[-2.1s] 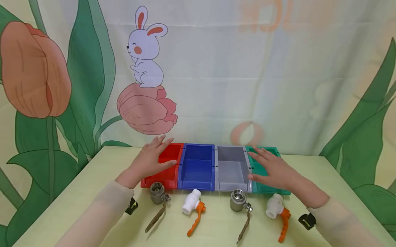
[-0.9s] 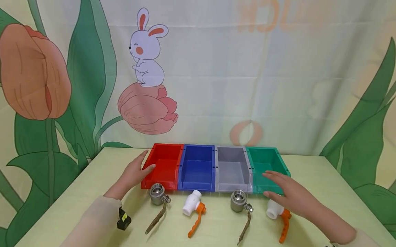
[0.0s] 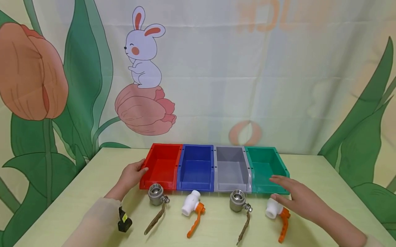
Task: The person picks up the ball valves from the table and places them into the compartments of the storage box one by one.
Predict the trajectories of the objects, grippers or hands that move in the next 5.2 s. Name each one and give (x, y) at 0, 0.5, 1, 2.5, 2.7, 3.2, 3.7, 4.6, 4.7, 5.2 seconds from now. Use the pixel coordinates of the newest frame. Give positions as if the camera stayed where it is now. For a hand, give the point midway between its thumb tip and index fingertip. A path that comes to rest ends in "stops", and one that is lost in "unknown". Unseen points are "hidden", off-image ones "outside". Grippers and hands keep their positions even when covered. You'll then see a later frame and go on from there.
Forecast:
right hand: (257, 181) (261, 182) (268, 186) unknown

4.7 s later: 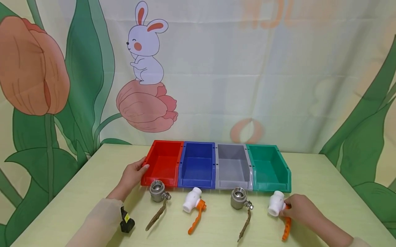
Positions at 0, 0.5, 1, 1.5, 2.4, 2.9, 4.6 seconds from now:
white plastic ball valve with orange handle: (280, 206) (280, 201) (279, 193) (279, 183) (279, 165) (277, 160) hidden
right hand: (268, 203) (269, 199) (269, 192) (270, 183) (270, 168) (268, 163) unknown

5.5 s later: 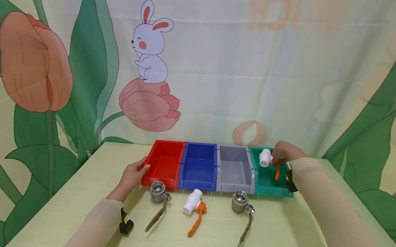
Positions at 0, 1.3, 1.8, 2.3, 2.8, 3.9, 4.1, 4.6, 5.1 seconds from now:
white plastic ball valve with orange handle: (269, 159) (263, 163) (262, 164) stops

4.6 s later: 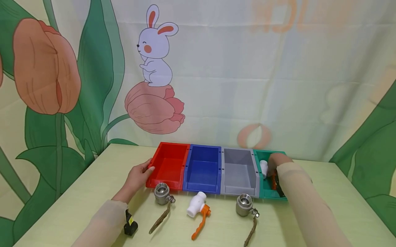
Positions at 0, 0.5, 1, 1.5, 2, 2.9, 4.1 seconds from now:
right hand: (258, 167) (259, 163) (258, 159) (259, 161) (259, 163) (258, 175) (243, 199)

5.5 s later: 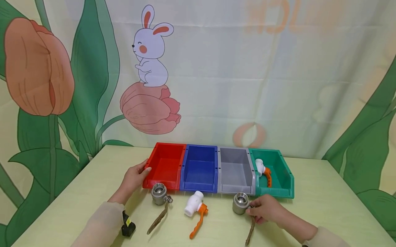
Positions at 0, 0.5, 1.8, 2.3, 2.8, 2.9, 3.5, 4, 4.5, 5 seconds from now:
steel ball valve with brown handle: (243, 205) (243, 205) (245, 203) (246, 197) (245, 186) (244, 185) (243, 174) (244, 163) (242, 157) (242, 149)
right hand: (237, 202) (237, 203) (239, 199) (240, 195) (240, 186) (239, 184) (238, 174) (238, 166) (237, 159) (235, 152)

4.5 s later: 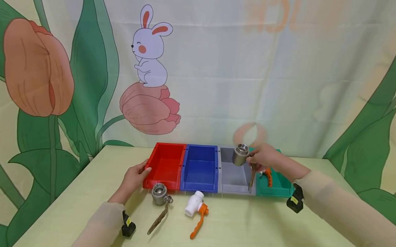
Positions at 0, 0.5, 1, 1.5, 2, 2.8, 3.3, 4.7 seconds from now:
steel ball valve with brown handle: (243, 156) (242, 148) (242, 141) (242, 138) (238, 144) (234, 150) (234, 150) (229, 160)
right hand: (237, 158) (235, 151) (235, 144) (236, 142) (232, 147) (229, 150) (228, 150) (225, 159)

